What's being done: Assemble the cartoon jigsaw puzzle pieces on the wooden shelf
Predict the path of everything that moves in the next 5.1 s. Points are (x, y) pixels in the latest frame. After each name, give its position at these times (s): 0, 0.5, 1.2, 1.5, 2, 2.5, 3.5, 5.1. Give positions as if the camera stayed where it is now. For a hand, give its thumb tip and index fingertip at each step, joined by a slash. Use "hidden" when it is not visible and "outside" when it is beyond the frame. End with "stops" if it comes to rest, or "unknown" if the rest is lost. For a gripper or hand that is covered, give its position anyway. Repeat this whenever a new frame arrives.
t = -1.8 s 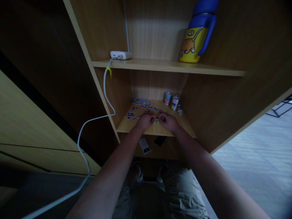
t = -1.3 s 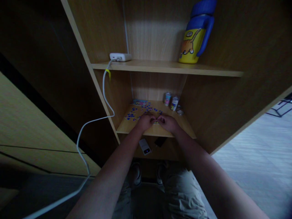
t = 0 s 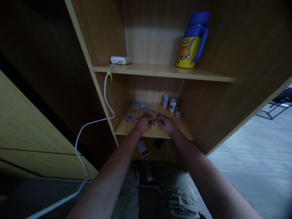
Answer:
left hand: (154, 122)/(153, 124) (154, 122)/(153, 124) (156, 122)/(155, 120) (154, 118)/(152, 114) (149, 116)/(140, 113) (150, 119)/(142, 114) (142, 132)/(137, 124) unknown
right hand: (158, 121)/(157, 122) (158, 121)/(158, 123) (159, 121)/(159, 123) (162, 119)/(163, 120) (168, 120)/(169, 118) (163, 121)/(167, 118) unknown

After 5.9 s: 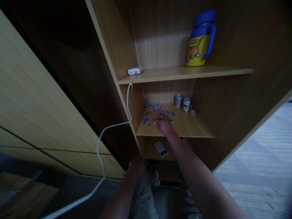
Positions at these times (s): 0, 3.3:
right hand: (156, 122)/(156, 123) (178, 121)/(176, 122)

